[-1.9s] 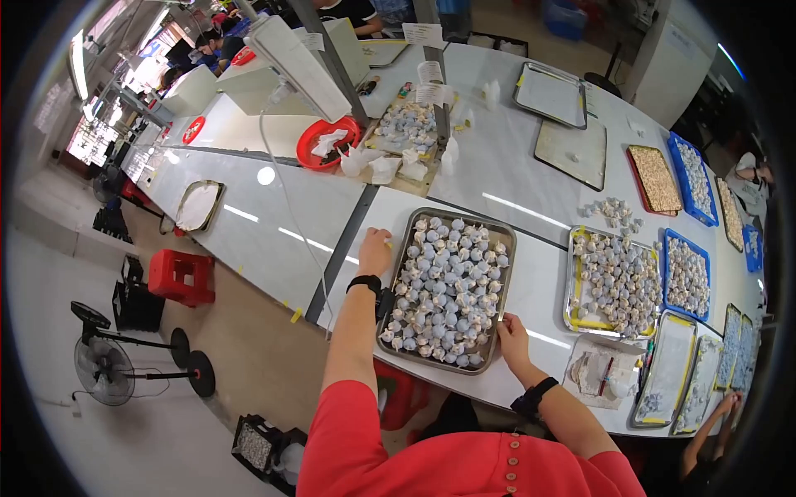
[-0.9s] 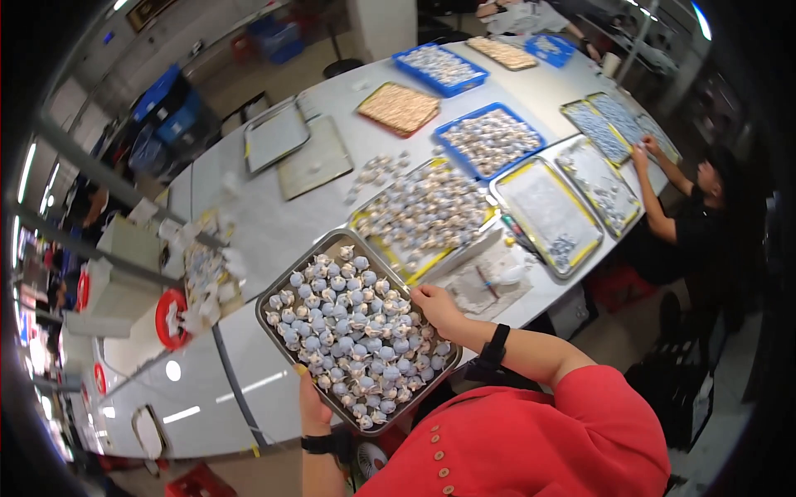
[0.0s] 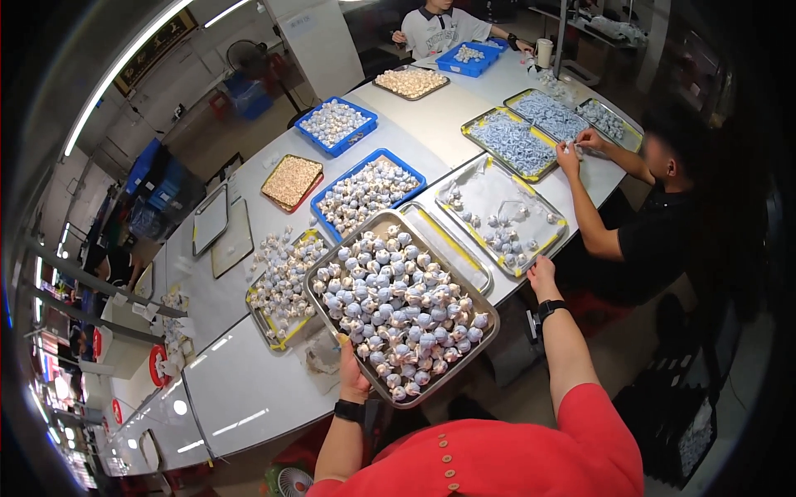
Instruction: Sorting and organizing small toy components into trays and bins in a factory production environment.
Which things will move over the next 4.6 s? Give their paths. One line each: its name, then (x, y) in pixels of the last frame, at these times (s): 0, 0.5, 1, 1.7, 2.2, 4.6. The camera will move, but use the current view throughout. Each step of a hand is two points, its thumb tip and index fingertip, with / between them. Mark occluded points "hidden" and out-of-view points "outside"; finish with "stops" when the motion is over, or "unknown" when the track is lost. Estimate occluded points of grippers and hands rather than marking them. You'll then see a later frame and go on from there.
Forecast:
steel tray full of blue toy heads: (400, 307) (407, 284) (447, 227) (494, 218) (497, 215) (481, 213)
paper-lined tray with yellow tape patches: (501, 212) (506, 213) (565, 255) (581, 348) (567, 367) (558, 405)
left hand: (345, 334)/(369, 320) (359, 306)/(380, 297) (412, 235)/(433, 231) (467, 217)/(475, 221) (472, 219)/(474, 220) (315, 362)/(314, 349)
right hand: (540, 250)/(537, 251) (550, 236)/(536, 240) (623, 305)/(606, 300) (617, 407)/(603, 399) (593, 412)/(581, 410) (574, 450)/(572, 444)

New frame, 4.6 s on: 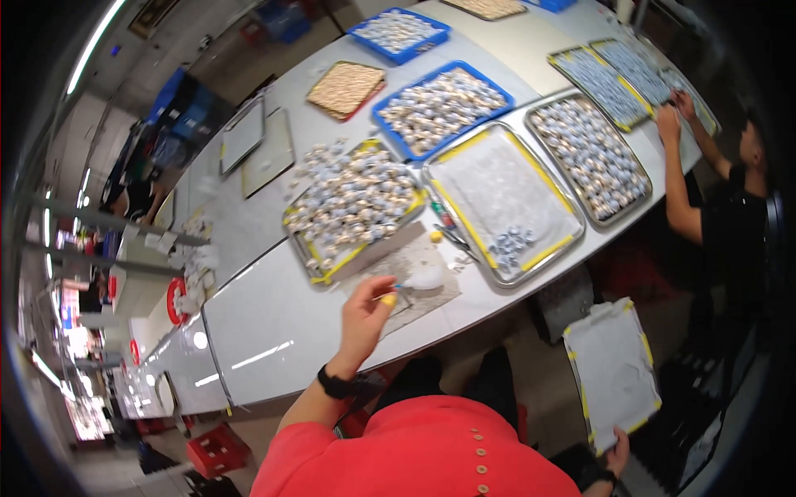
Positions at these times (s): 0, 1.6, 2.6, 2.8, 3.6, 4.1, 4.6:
paper-lined tray with yellow tape patches: (612, 375) (269, 364) (245, 336) stops
bunch of loose toy heads: (317, 164) (317, 164) (335, 166) (331, 172) (328, 243) hidden hidden
small cluster of toy heads: hidden hidden hidden (317, 155) (317, 155) (312, 163) (307, 204)
left hand: (395, 297)/(395, 280) (284, 416)/(285, 412) (329, 183)/(311, 165) (327, 181)/(315, 166) (322, 257)/(310, 240) (321, 287)/(307, 267) (301, 242)/(280, 226)
right hand: (617, 427)/(616, 420) (395, 132)/(395, 126) (344, 176)/(330, 148) (337, 186)/(324, 168) (320, 234)/(313, 226) (312, 174)/(317, 152) (313, 210)/(311, 199)

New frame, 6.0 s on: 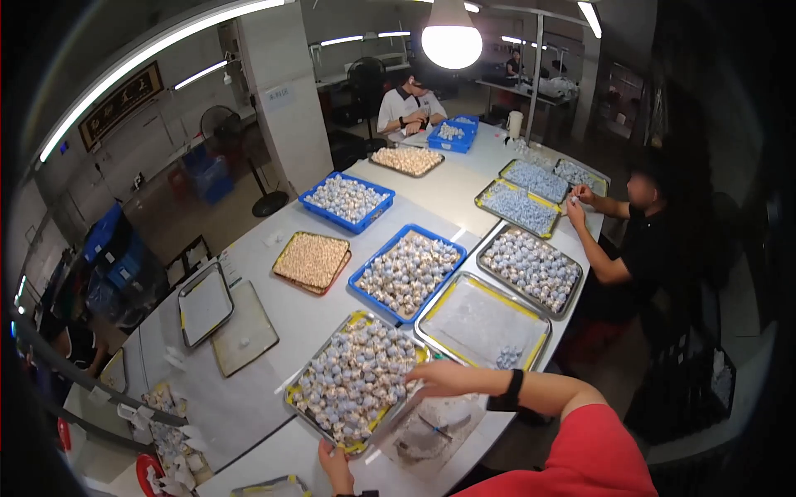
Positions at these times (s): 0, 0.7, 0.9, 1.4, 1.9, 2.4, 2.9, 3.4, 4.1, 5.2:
yellow-taped tray heaped with toy heads: (358, 380) (349, 365) (359, 363) (372, 352) (363, 370) stops
left hand: (340, 440)/(328, 432) (324, 426)/(310, 424) (352, 440)/(335, 432) (402, 376)/(408, 368) (368, 404)/(367, 388) (441, 465)/(428, 479) (431, 433)/(411, 444) (455, 482)/outside outside outside/(395, 494)
right hand: (420, 394)/(408, 381) (419, 336)/(411, 317) (426, 354)/(419, 348) (545, 451)/(542, 447) (534, 488)/(534, 484) (525, 435)/(531, 433) (542, 384)/(546, 384) (507, 357)/(509, 353) (528, 392)/(528, 387) (489, 379)/(483, 371)

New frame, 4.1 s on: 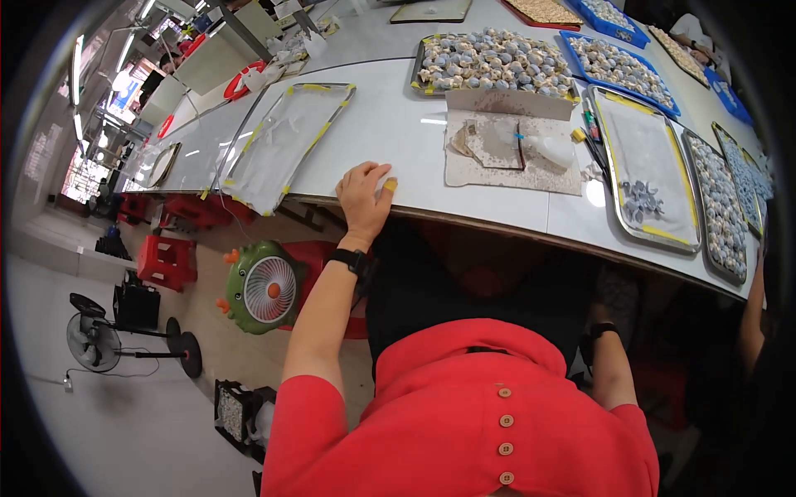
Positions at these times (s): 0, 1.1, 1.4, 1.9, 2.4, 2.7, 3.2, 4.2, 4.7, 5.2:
red plastic stool: hidden hidden hidden hidden hidden hidden hidden (420, 462) (440, 465) (440, 475)
left hand: (389, 180)/(385, 170) (387, 178)/(391, 161) (383, 175)/(387, 156) (375, 179)/(378, 162) (378, 169)/(367, 155) (381, 176)/(367, 162) (378, 192)/(365, 172) (413, 488)/(400, 496) (456, 496)/outside outside
right hand: (576, 332)/(580, 329) (573, 263)/(576, 252) (571, 267)/(573, 257) (573, 273)/(574, 261) (592, 281)/(589, 268) (602, 254)/(598, 245) (608, 276)/(603, 269) (511, 270)/(514, 270) (508, 221)/(510, 219) (504, 218)/(501, 204)

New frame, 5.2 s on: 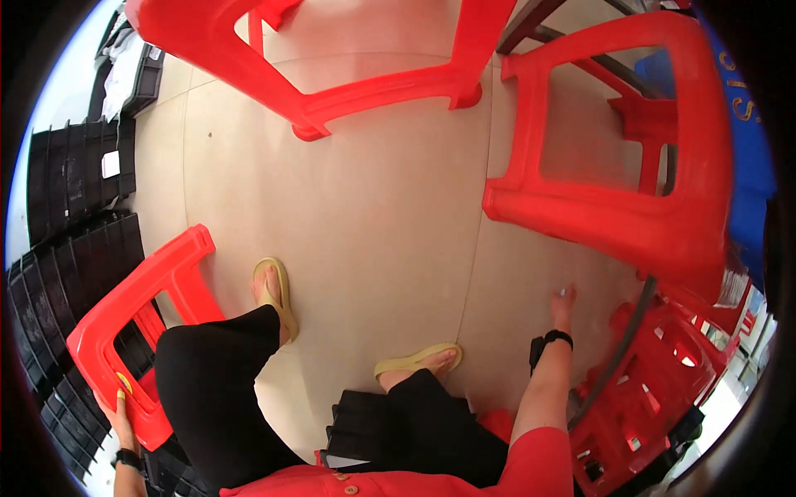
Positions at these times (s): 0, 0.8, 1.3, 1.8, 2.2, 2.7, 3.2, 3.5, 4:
red plastic stool: (143, 333) (107, 312) (86, 330) stops
left hand: (115, 394)/(97, 387) (110, 361)/(84, 358) (67, 245)/(86, 220) outside/(153, 455) outside outside unknown
right hand: (552, 290)/(571, 283) (373, 289)/(374, 285) unknown

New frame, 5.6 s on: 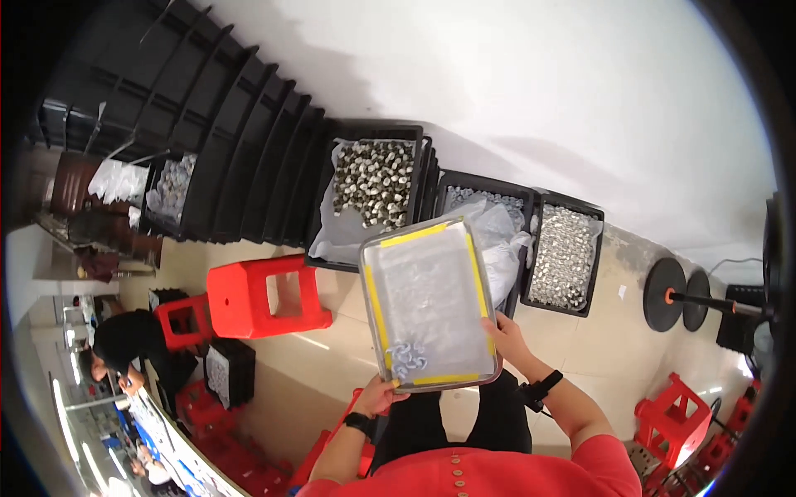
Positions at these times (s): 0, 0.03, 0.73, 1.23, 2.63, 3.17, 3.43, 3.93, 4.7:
yellow-taped steel tray with a few blue parts: (429, 306) (424, 309) (419, 349) (449, 338) (422, 330) (408, 339) (411, 334) (417, 335) (424, 354)
crumpled white paper sheet: (500, 248) (500, 248) (482, 264) (468, 266) (578, 251) stops
left hand: (398, 382)/(402, 369) (397, 386)/(400, 373) (407, 412)/(408, 402) (420, 389)/(420, 383) (397, 381)/(398, 381) (386, 395)/(387, 394) (391, 390)/(392, 389) (396, 388)/(396, 386) (404, 407)/(402, 404)
right hand: (488, 320)/(488, 326) (485, 321)/(484, 327) (492, 283)/(491, 260) (488, 254)/(486, 247) (497, 259)/(507, 252) (502, 259)/(515, 256) (501, 258)/(508, 258) (508, 255)/(518, 254) (498, 219)/(510, 205)

